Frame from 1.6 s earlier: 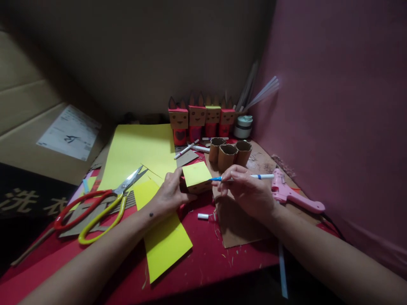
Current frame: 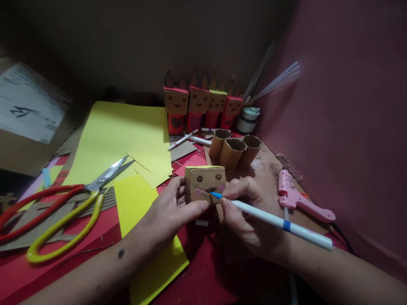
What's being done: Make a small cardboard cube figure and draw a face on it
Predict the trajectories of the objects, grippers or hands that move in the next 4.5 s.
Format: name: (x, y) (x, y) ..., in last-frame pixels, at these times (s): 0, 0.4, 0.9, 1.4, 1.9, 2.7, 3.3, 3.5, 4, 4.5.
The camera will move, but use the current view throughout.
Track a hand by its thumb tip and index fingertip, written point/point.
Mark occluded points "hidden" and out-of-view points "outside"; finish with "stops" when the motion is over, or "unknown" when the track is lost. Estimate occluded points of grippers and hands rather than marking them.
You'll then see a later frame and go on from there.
white marker with blue tip: (266, 218) (267, 217) (265, 215) (266, 212) (268, 212) (271, 209) (269, 206) stops
left hand: (213, 199)/(203, 179) (214, 199)/(203, 182) (213, 201)/(204, 184) (214, 202)/(205, 186) stops

